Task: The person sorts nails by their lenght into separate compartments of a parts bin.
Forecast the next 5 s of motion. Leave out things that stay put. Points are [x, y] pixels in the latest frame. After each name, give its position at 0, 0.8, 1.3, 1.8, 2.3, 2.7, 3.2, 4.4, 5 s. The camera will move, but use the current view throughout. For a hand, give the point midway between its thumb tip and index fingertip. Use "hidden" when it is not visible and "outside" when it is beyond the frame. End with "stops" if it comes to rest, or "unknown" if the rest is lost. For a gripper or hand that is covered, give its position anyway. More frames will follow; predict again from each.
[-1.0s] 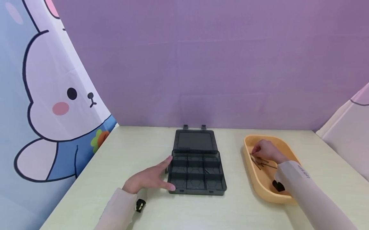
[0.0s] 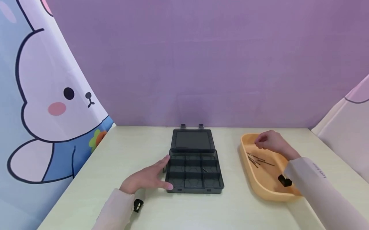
short metal nail: hidden [248, 144] [238, 143] [224, 151] [215, 159] [212, 163] hidden [210, 171] [210, 171]
right hand: [255, 145] [250, 145] [241, 145] [227, 152] [218, 160] [216, 163] [214, 164] [229, 156] [246, 146]

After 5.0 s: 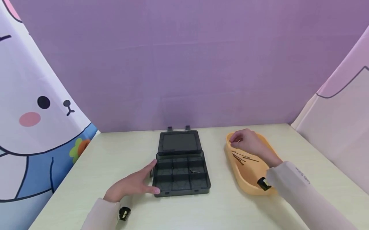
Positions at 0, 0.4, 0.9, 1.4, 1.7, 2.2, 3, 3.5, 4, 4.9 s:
short metal nail: [235, 152] [235, 152] [235, 152] [235, 152] [235, 152] [235, 152] [235, 152] [235, 151] [233, 148] [227, 141]
right hand: [230, 144] [235, 142] [235, 141] [236, 142] [235, 142] [236, 144] [234, 149] [233, 151] [233, 148] [229, 142]

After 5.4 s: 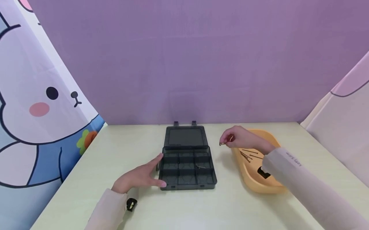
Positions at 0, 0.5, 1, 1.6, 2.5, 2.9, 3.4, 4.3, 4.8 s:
short metal nail: [223, 143] [210, 150] [203, 152] [202, 159] [202, 167] stops
right hand: [222, 145] [210, 150] [201, 153] [201, 160] [207, 155] [221, 148] [240, 145] [253, 155] [256, 158]

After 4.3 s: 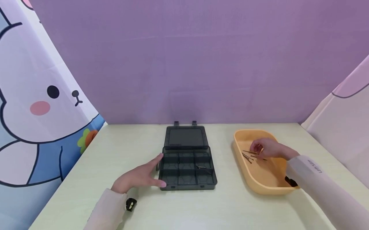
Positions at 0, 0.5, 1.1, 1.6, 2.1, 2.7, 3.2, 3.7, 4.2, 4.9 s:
long dark nail: [258, 158] [258, 158] [254, 159] [252, 157] [249, 150] [243, 144] [235, 142] [222, 144] [208, 144] [191, 153]
right hand: [254, 156] [256, 159] [254, 160] [251, 158] [248, 152] [241, 146] [234, 144] [222, 146] [207, 146] [190, 154]

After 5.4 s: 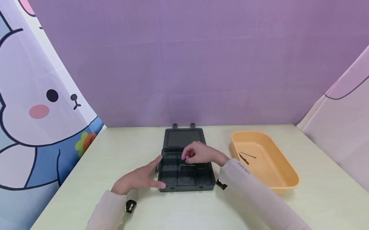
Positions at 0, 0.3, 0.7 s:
long dark nail: [185, 160] [183, 169] [183, 169]

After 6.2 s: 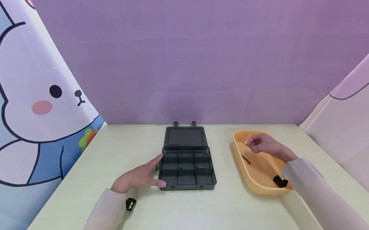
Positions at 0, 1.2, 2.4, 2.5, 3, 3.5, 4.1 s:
long dark nail: [245, 144] [222, 136] [192, 156] [191, 156] [189, 167] stops
right hand: [249, 149] [225, 142] [196, 160] [194, 161] [193, 160] [210, 153] [243, 145]

